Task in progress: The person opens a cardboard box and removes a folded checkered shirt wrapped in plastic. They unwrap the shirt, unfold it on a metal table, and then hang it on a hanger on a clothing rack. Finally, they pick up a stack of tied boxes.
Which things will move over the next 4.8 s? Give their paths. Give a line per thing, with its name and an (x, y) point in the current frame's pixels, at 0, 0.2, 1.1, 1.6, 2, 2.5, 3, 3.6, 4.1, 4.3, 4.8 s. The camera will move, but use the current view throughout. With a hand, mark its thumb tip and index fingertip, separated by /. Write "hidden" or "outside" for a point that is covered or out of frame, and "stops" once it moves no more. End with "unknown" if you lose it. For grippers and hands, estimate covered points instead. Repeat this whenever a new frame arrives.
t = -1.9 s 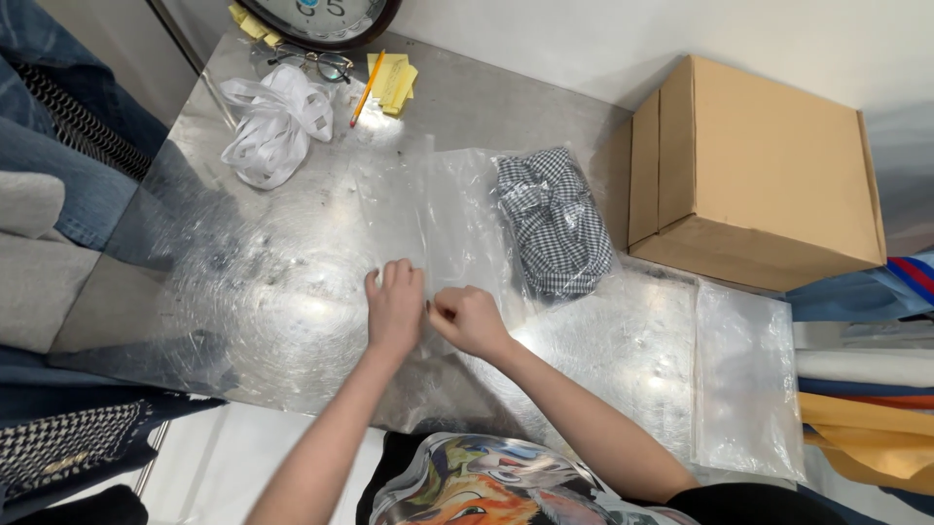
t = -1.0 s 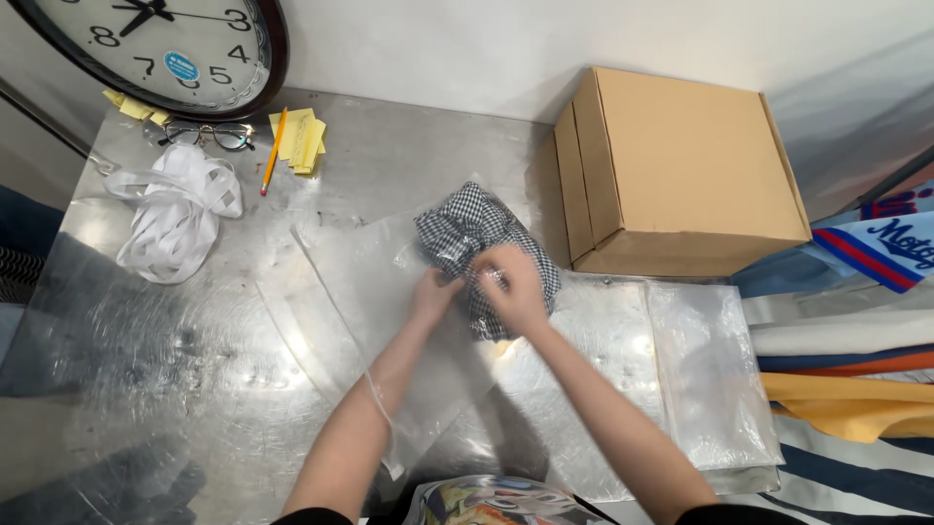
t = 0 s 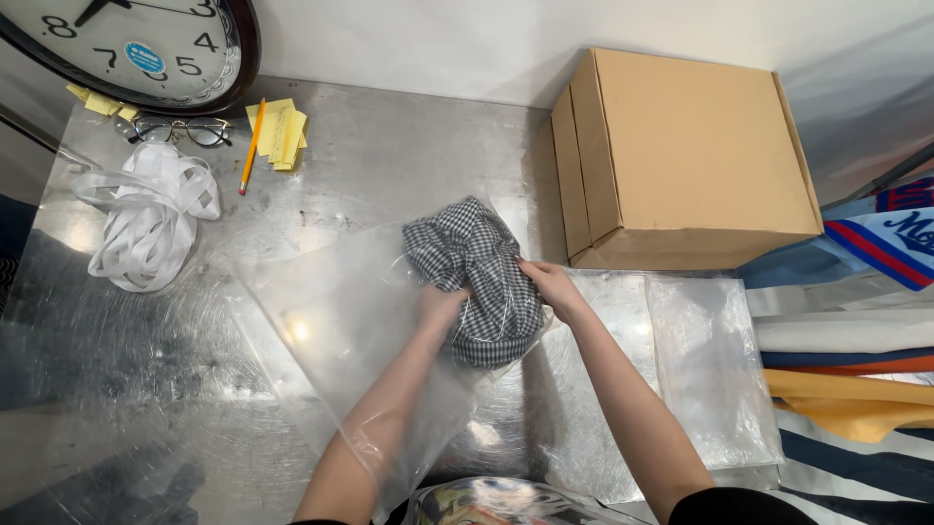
black-and-white checkered shirt dress: (476, 281) (470, 291) (264, 395) (189, 387) (179, 398) stops
clear plastic bag: (387, 328) (383, 338) (427, 329) (454, 322) (444, 334) stops
left hand: (464, 287)/(459, 289) (460, 297)/(448, 297) (232, 412)/(195, 410) (134, 422)/(48, 443) (382, 348)/(346, 316) (401, 348)/(373, 317) stops
right hand: (512, 260)/(515, 265) (517, 265)/(516, 271) (546, 265)/(542, 274) (581, 276)/(569, 290) (529, 289)/(559, 265) (507, 312)/(531, 284) (518, 313)/(540, 285) stops

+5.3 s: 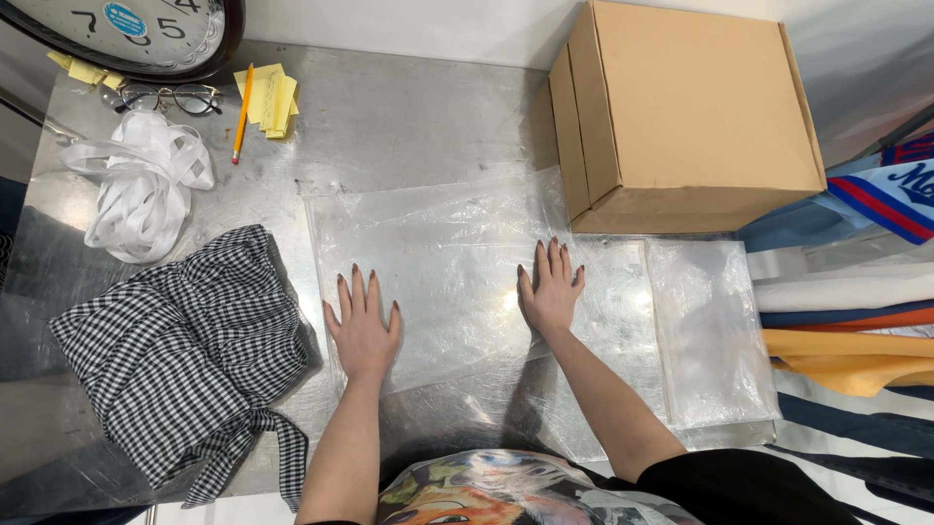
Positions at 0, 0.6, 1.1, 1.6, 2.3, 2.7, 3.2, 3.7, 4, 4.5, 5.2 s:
clear plastic bag: (442, 281) (442, 281) (442, 281) (442, 281) (442, 281) (442, 281) (442, 281) (449, 266) (447, 257) (448, 274) (447, 299)
left hand: (394, 304)/(374, 275) (393, 304)/(375, 275) (394, 304)/(375, 275) (394, 304)/(376, 275) (394, 303)/(375, 274) (393, 302)/(374, 274) (387, 297)/(373, 271) (446, 242)/(433, 211) (427, 231)/(404, 199) (397, 251)/(371, 224) (401, 326)/(372, 296)

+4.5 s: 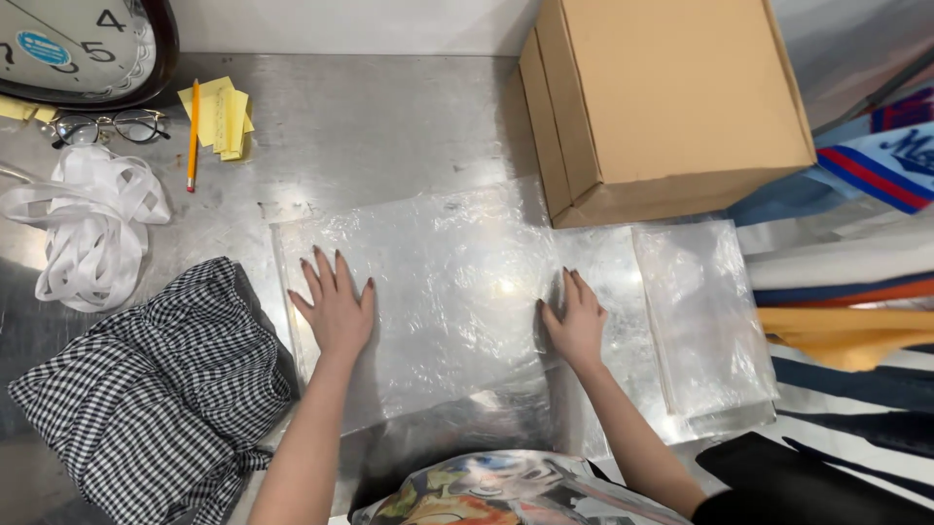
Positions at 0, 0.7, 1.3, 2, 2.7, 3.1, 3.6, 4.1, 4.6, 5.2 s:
black-and-white checkered shirt dress: (153, 397) (153, 397) (153, 397) (153, 397) (153, 397) (153, 397) (153, 397) (153, 397) (194, 393) (206, 365)
clear plastic bag: (426, 302) (426, 332) (347, 359) (375, 338) (495, 353) (664, 345) (733, 300) (720, 326) stops
left hand: (371, 282)/(340, 255) (383, 360)/(349, 332) (255, 378)/(263, 356) (357, 377)/(320, 352) (459, 357)/(452, 346) (611, 365)/(602, 364) (701, 332)/(684, 331) (587, 316)/(582, 312) (181, 479)/(117, 500) (223, 474)/(142, 482)
right hand: (542, 304)/(564, 272) (549, 321)/(552, 317) (303, 421)/(321, 404) (434, 348)/(451, 310) (550, 365)/(549, 358) (728, 382)/(721, 375) (777, 327)/(811, 307) (652, 311)/(671, 287) (341, 371)/(341, 344) (268, 381)/(277, 378)

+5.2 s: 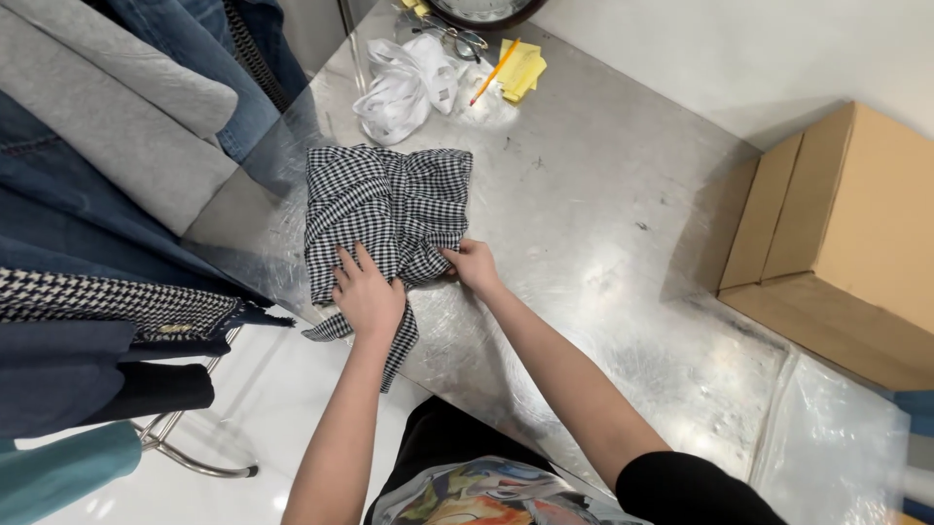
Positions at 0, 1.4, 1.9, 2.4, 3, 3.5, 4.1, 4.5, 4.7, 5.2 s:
black-and-white checkered shirt dress: (385, 222) (601, 317) (604, 316) (589, 312) (584, 309) (559, 294) (547, 291) (529, 278) (530, 280) (522, 278)
left hand: (397, 281)/(357, 245) (521, 272)/(523, 266) (573, 300)/(577, 266) (502, 243)/(475, 213) (472, 225)/(471, 213) (464, 225)/(436, 179) (391, 199)/(387, 195) (251, 178)/(252, 183) (302, 189)/(285, 183) (380, 180)/(361, 151)
right hand: (441, 251)/(444, 255) (698, 409)/(698, 410) (706, 409)/(705, 406) (773, 411)/(808, 412) (625, 327)/(653, 307) (628, 325)/(655, 306) (631, 324)/(655, 305) (636, 323)/(656, 306) (642, 303)/(653, 291) (548, 253)/(560, 237)

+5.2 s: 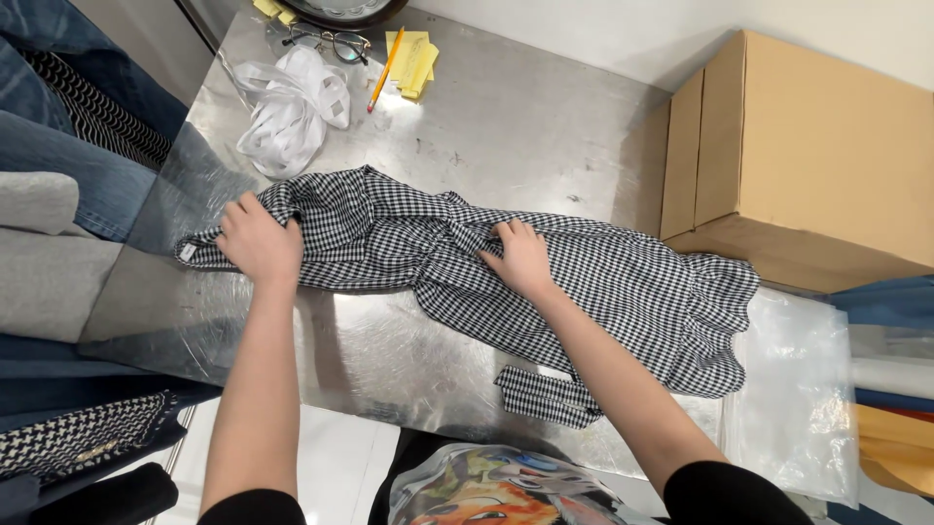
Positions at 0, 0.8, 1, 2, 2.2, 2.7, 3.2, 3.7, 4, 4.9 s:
black-and-white checkered shirt dress: (474, 273) (465, 276) (467, 276) (476, 264) (475, 262) (470, 251) (471, 256) (474, 259) (469, 262) (437, 294)
left hand: (286, 226)/(253, 204) (247, 228)/(217, 209) (237, 227)/(218, 215) (319, 245)/(289, 251) (318, 241)/(309, 251) (297, 128)/(298, 133) (316, 246)/(272, 256) (290, 249)/(283, 256) (217, 288)/(217, 287) (175, 384)/(174, 387)
right hand: (486, 256)/(494, 235) (499, 234)/(501, 230) (505, 230)/(509, 229) (465, 271)/(478, 236) (468, 270)/(479, 236) (469, 269)/(480, 234) (469, 269)/(480, 234) (474, 270)/(480, 238) (482, 264)/(485, 241) (547, 315)/(540, 310)

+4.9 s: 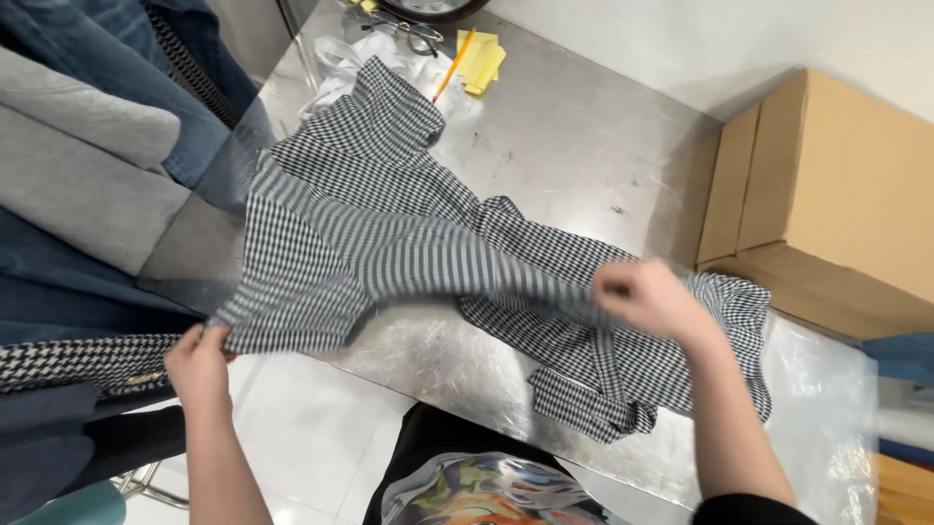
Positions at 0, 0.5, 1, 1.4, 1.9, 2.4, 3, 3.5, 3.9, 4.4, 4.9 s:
black-and-white checkered shirt dress: (489, 277) (471, 309) (466, 307) (483, 321) (545, 388) (621, 515) outside outside outside outside outside
left hand: (226, 328)/(224, 330) (245, 302)/(198, 314) (245, 291)/(208, 298) (283, 290)/(274, 286) (466, 344)/(478, 342) outside outside outside outside outside outside
right hand: (598, 308)/(592, 303) (484, 296)/(482, 263) (475, 308)/(486, 268) (483, 336)/(499, 295) (499, 402)/(522, 353) (561, 492)/(543, 455) outside outside outside outside outside

